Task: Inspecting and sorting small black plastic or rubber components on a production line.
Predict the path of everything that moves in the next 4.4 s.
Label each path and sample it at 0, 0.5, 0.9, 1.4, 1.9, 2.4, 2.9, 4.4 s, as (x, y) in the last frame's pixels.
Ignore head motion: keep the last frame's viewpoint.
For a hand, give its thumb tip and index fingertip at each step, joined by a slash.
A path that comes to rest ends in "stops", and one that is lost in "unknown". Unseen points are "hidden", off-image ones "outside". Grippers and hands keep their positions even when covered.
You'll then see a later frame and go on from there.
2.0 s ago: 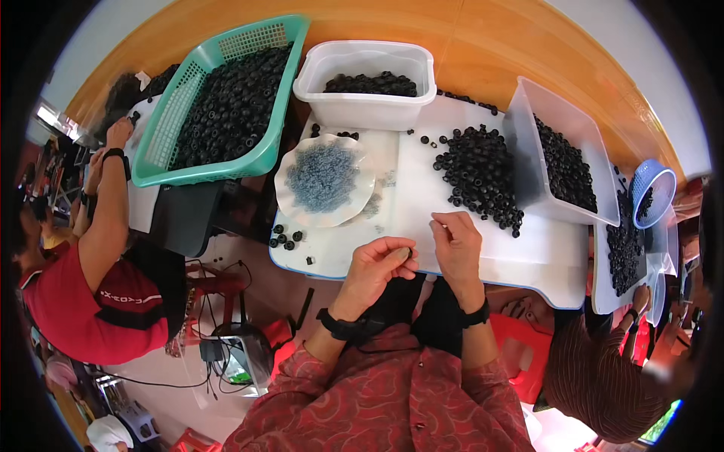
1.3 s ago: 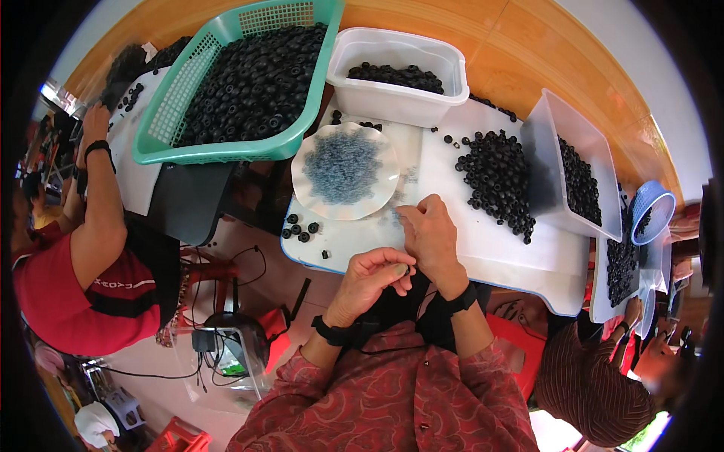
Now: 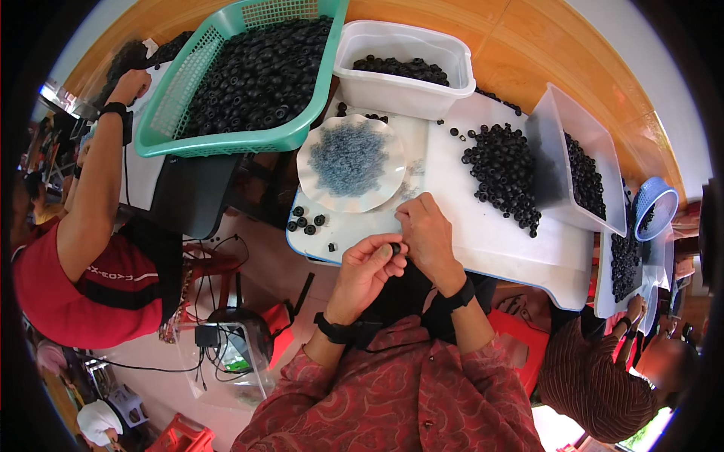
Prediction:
round black plastic cap: (395, 249) (406, 241) (417, 247) (423, 253) (425, 251) stops
left hand: (385, 247)/(397, 236) (396, 241)/(404, 223) (410, 251)/(417, 233) (418, 253)/(426, 241) (415, 250)/(427, 241) (417, 246)/(430, 240) (415, 240)/(430, 234) (418, 245)/(433, 238)
right hand: (403, 215)/(404, 213) (430, 249)/(433, 249) (437, 254)/(438, 253) (439, 258)/(442, 258) (438, 255)/(441, 258) (433, 250)/(437, 253) (483, 214)/(482, 196) (465, 224)/(468, 220)

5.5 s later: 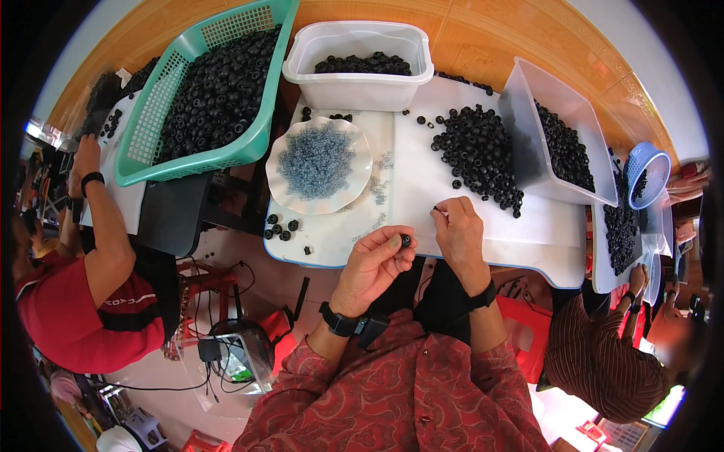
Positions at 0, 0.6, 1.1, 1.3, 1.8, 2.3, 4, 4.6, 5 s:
round black plastic cap: (405, 241) (408, 242) (415, 240) (417, 241) (421, 243) (428, 244) stops
small black cylindrical insert: (437, 209) (431, 223) (437, 234) (437, 236) (439, 239) (441, 240) (436, 243) stops
left hand: (393, 237)/(408, 230) (398, 238)/(411, 230) (403, 238)/(418, 228) (404, 239)/(420, 229) (409, 241)/(424, 231) (414, 242)/(428, 232) (410, 245)/(422, 230) (412, 247)/(424, 232) (414, 247)/(427, 233)
right hand: (437, 212)/(442, 211) (433, 228)/(430, 213) (441, 238)/(436, 227) (441, 242)/(436, 230) (442, 246)/(438, 230) (444, 248)/(441, 231) (440, 250)/(437, 236) stops

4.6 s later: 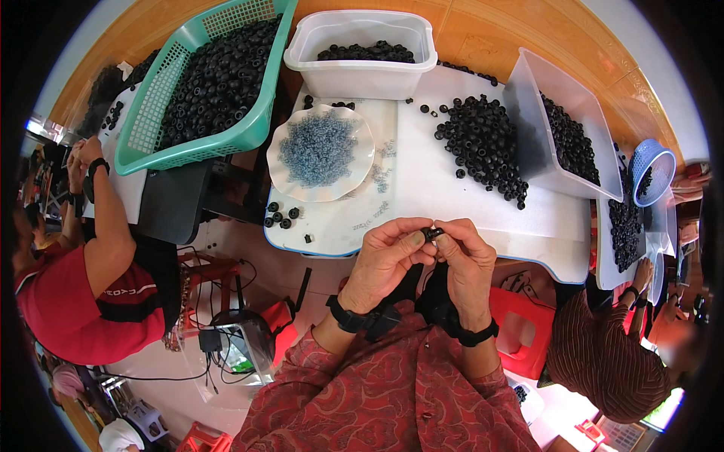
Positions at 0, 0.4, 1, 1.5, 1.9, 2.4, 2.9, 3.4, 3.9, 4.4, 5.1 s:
round black plastic cap: (428, 234) (430, 234) (431, 235) (429, 238) (427, 240) (424, 242) (420, 243) (420, 248) (415, 242) (415, 214) hidden
small black cylindrical insert: (437, 232) (438, 232) (438, 234) (436, 238) (434, 239) (430, 242) (428, 241) (425, 241) (423, 241) hidden hidden
left hand: (415, 235)/(427, 221) (417, 235)/(430, 221) (420, 238)/(429, 222) (418, 239)/(425, 226) (420, 242)/(427, 229) (418, 243)/(424, 232) (413, 244)/(419, 233) (413, 248)/(420, 240) (409, 243)/(414, 233) (410, 212)/(414, 210) (415, 208)/(417, 205)
right hand: (439, 238)/(438, 223) (439, 238)/(438, 223) (440, 238)/(438, 226) (439, 244)/(438, 228) (439, 247)/(438, 232) (438, 245)/(436, 235) (432, 248)/(431, 237) (430, 252)/(430, 245) (425, 247)/(427, 238) (419, 220)/(421, 214) (431, 212)/(424, 208)

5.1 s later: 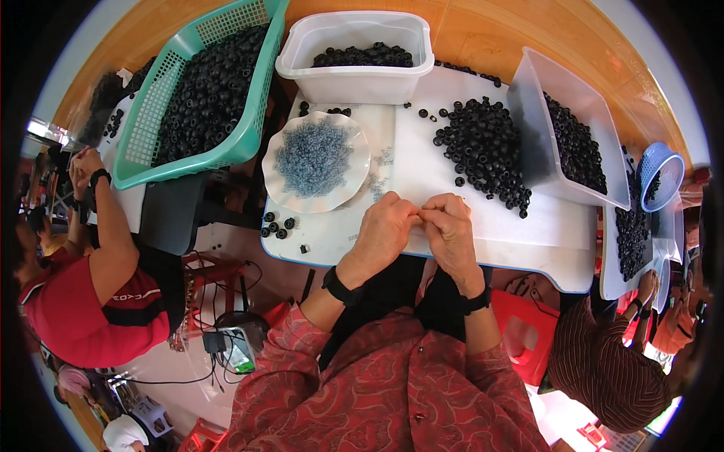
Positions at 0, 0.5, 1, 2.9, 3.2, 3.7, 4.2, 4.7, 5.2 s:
left hand: (413, 217)/(415, 213) (417, 221)/(416, 217) (410, 226)/(410, 206) (410, 221)/(418, 198) (410, 226)/(419, 201) (412, 218)/(419, 205) (413, 223)/(417, 204) (407, 214)/(415, 197) (449, 219)/(452, 201)
right hand: (430, 221)/(422, 217) (424, 216)/(428, 197) (395, 219)/(387, 197) (418, 211)/(420, 209) (418, 211)/(420, 208) (421, 213)/(423, 211) (419, 214)/(423, 213) (418, 217)/(424, 215) (429, 216)/(435, 219)

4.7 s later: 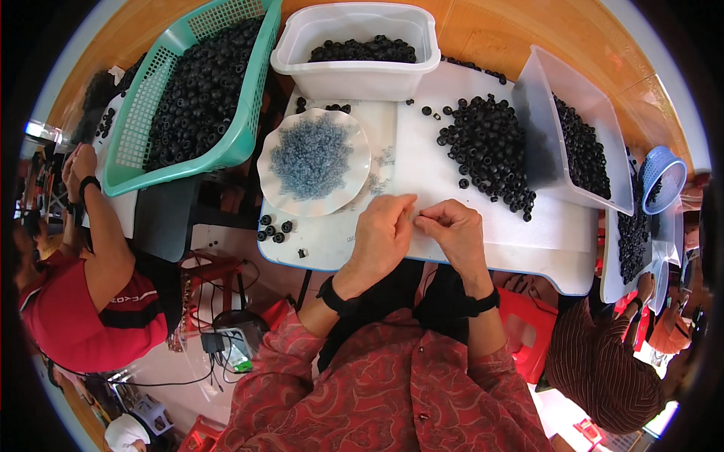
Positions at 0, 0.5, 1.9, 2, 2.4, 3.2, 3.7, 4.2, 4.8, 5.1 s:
round black plastic cap: hidden hidden (418, 218) (418, 219) (420, 217) (440, 238) (442, 245) (443, 248) (446, 252) (449, 253)
left hand: (408, 216)/(417, 199) (452, 222)/(455, 203) (416, 228)/(419, 213) (417, 226)/(419, 214) (415, 222)/(415, 217) (429, 246)/(430, 236) (431, 252)/(429, 245) (427, 253)/(433, 245) (433, 256)/(436, 248) (438, 260)/(440, 251)
right hand: (419, 219)/(426, 217) (430, 218)/(437, 222) (426, 214)/(426, 210) (427, 214)/(427, 209) (427, 217)/(427, 209) (448, 241)/(442, 227) (447, 252)/(444, 234) (447, 254)/(445, 236) (448, 258)/(447, 239) (453, 258)/(451, 241)

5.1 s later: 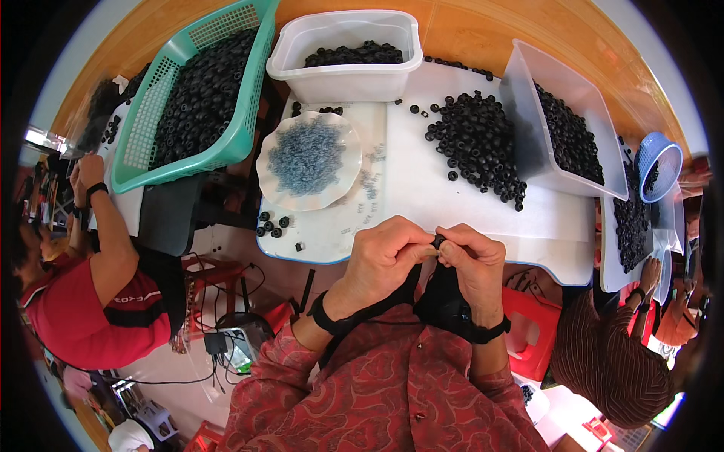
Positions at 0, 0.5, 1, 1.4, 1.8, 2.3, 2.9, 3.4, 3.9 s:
round black plastic cap: (439, 241) (441, 240) (438, 239) hidden hidden hidden (424, 239) stops
left hand: (428, 247)/(429, 238) (430, 248)/(431, 238) (428, 248)/(429, 237) (425, 243)/(427, 233) (417, 242)/(422, 233) (413, 240)/(416, 210) (415, 238)/(417, 228) (421, 254)/(425, 234) (419, 251)/(421, 233)
right hand: (443, 246)/(440, 229) (447, 247)/(442, 230) (442, 244)/(440, 225) (431, 246)/(430, 236) (420, 250)/(429, 238) (417, 254)/(419, 229) (426, 245)/(424, 234) (433, 245)/(431, 234) (434, 245)/(431, 235)

